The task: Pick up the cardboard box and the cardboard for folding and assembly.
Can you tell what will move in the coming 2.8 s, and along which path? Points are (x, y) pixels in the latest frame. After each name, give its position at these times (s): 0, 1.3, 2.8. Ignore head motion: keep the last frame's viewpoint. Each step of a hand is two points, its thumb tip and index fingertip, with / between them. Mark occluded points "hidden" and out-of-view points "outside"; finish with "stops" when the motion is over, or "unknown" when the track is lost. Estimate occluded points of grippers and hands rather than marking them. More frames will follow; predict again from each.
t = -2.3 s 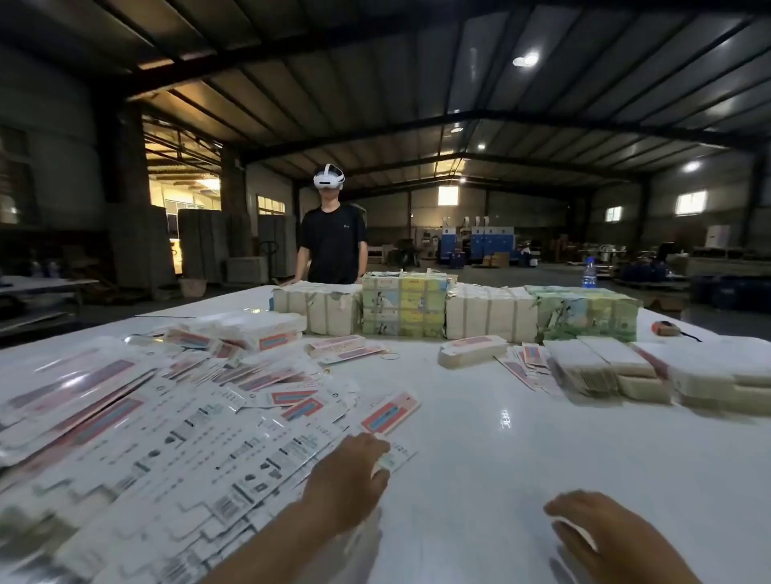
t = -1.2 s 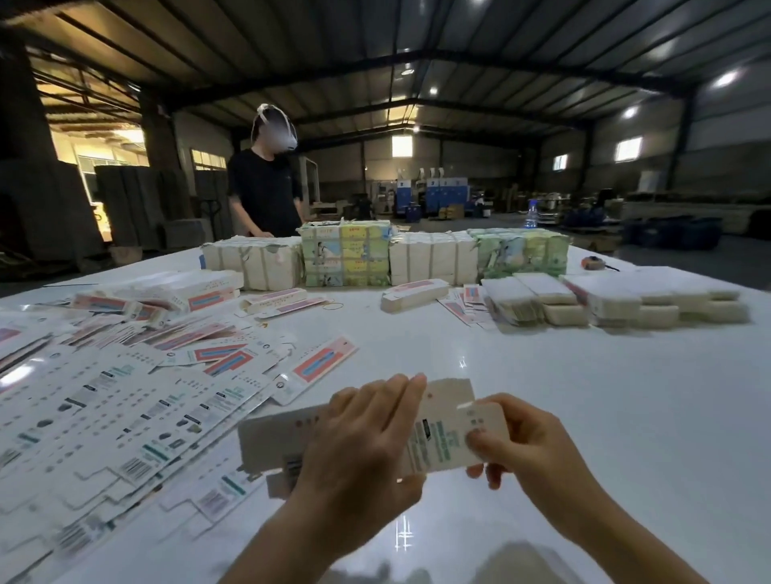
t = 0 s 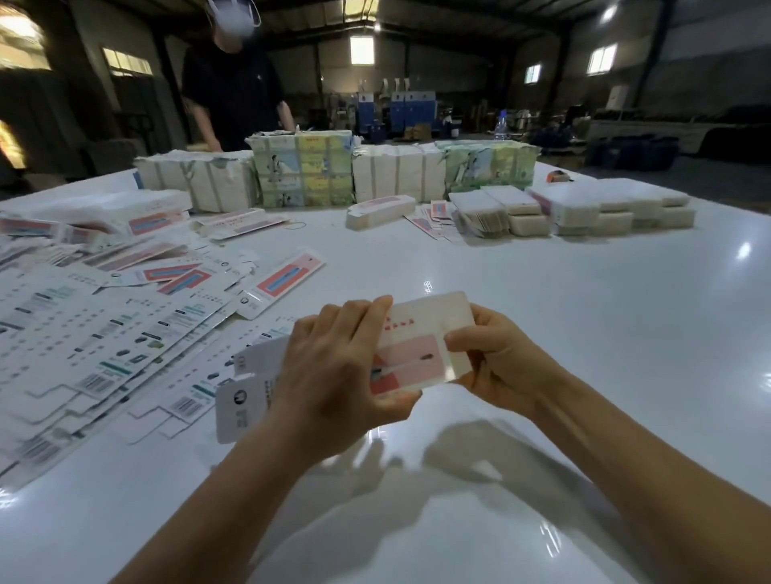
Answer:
white carton with red and blue panel: (349, 367) (366, 372) (364, 397)
left hand: (416, 393)/(380, 305) (432, 363)/(402, 323) (446, 388)/(416, 321)
right hand: (433, 347)/(412, 317) (460, 342)/(455, 324) (468, 338)/(441, 349)

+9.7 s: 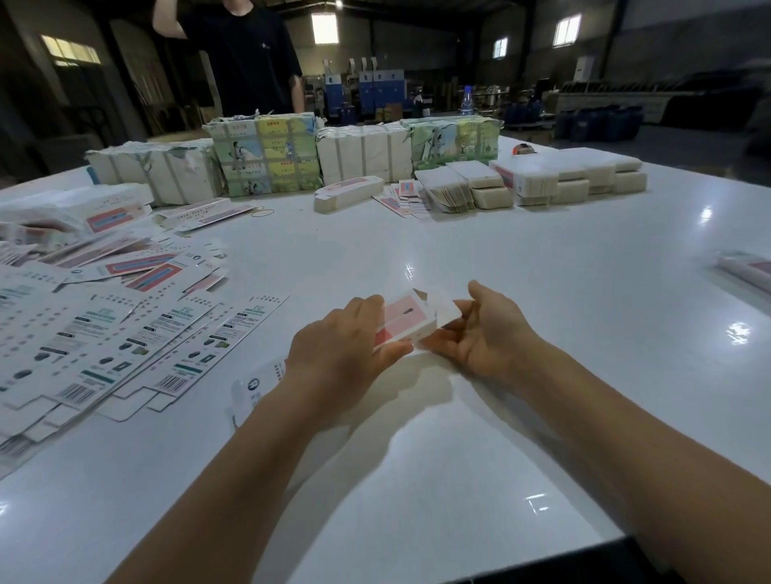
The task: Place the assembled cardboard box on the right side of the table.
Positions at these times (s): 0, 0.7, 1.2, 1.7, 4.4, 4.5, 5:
white carton with red and blue panel: (341, 354) (342, 360) (335, 356) (345, 355) outside outside hidden
left hand: (407, 334)/(381, 303) (420, 344)/(383, 305) (418, 337)/(380, 303) (418, 348)/(380, 310) unknown
right hand: (467, 285)/(429, 304) (429, 317)/(406, 310) (433, 311)/(424, 323) (430, 316)/(415, 304) unknown

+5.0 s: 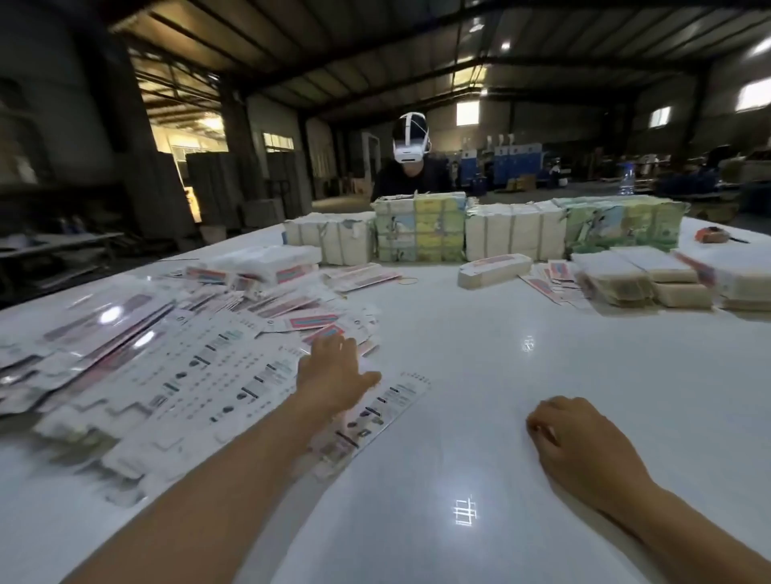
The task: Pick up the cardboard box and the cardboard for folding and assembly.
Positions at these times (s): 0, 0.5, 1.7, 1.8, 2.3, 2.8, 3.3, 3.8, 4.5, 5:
white carton with red and blue panel: (323, 336) (324, 345) (490, 424) (490, 430) (513, 438) (513, 443) (506, 447) (503, 451) (496, 472) (504, 448)
left hand: (375, 369)/(353, 338) (345, 351)/(320, 335) (538, 440)/(523, 361) (539, 440)/(517, 364) (567, 451)/(534, 386) (565, 454)/(537, 387) (564, 465)/(533, 393) (570, 465)/(534, 395) (538, 397)/(539, 437) (587, 468)/(550, 385)
right hand: (538, 422)/(525, 431) (537, 420)/(525, 427) (620, 437)/(612, 430) (612, 433)/(596, 427) (598, 433)/(592, 409) (589, 439)/(589, 406) (615, 421)/(614, 406) (626, 426)/(610, 430) (594, 438)/(604, 414) (601, 419)/(611, 419)

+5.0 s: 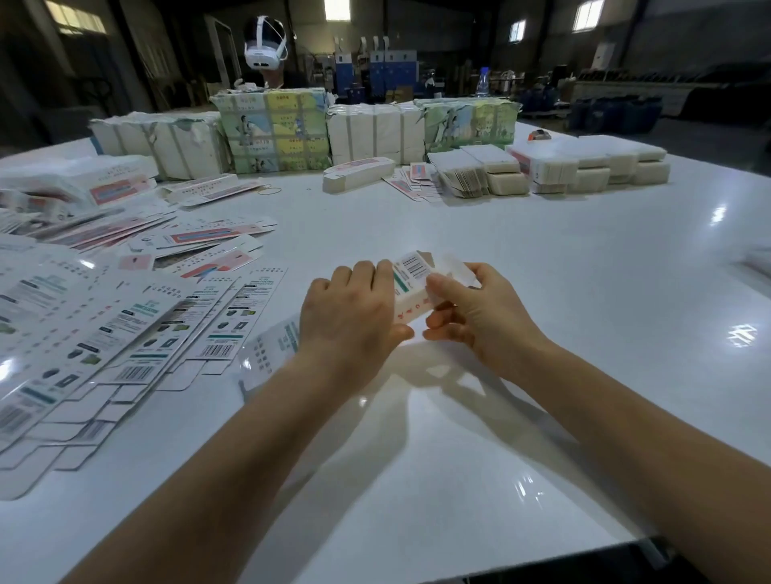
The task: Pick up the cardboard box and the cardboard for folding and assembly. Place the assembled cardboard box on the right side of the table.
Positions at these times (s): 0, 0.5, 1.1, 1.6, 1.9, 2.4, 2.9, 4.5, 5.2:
white carton with red and blue panel: (349, 317) (348, 327) (345, 326) (358, 332) (360, 332) (360, 329) (350, 329) outside outside
left hand: (417, 318)/(387, 253) (409, 316)/(385, 263) (407, 320)/(380, 268) (412, 349)/(396, 286) (414, 345)/(397, 284) (406, 347)/(395, 284) (402, 349)/(388, 289) (403, 369)/(402, 357) (421, 353)/(417, 351)
right hand: (426, 274)/(437, 275) (444, 278)/(426, 281) (471, 252)/(477, 229) (447, 290)/(425, 287) (445, 289)/(428, 279) (446, 291)/(427, 275) (408, 306)/(434, 254) outside (445, 316)/(443, 329)

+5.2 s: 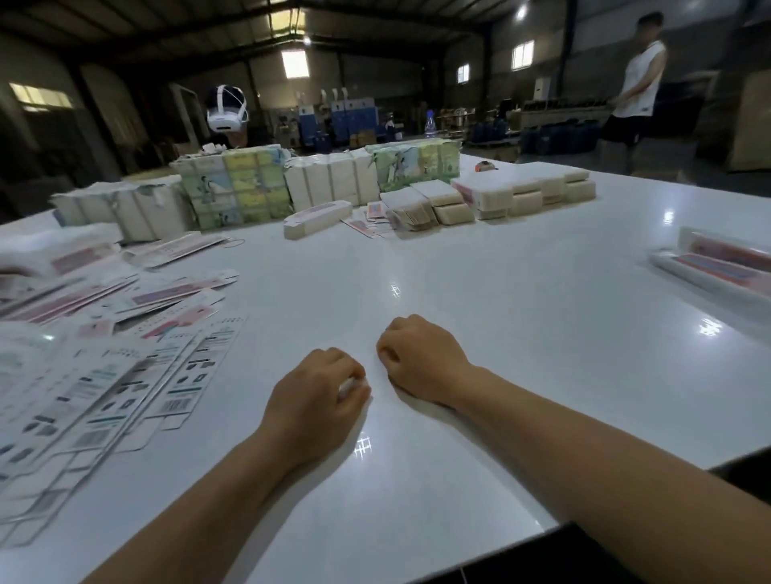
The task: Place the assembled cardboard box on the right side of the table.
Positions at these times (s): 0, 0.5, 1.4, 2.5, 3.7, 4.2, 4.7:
white carton with red and blue panel: hidden (85, 413) (256, 382) (312, 359) (328, 345) (329, 352) (322, 354)
left hand: (364, 380)/(361, 379) (183, 351)/(137, 347) (353, 318)/(362, 312) (373, 377)/(343, 295) (366, 350)/(340, 280) (365, 341)/(342, 291) (370, 344)/(347, 303)
right hand: (386, 343)/(389, 355) (390, 342)/(386, 352) (352, 339)/(347, 323) (378, 339)/(370, 316) (408, 289)/(404, 309) (407, 294)/(421, 280) (398, 306)/(389, 289)

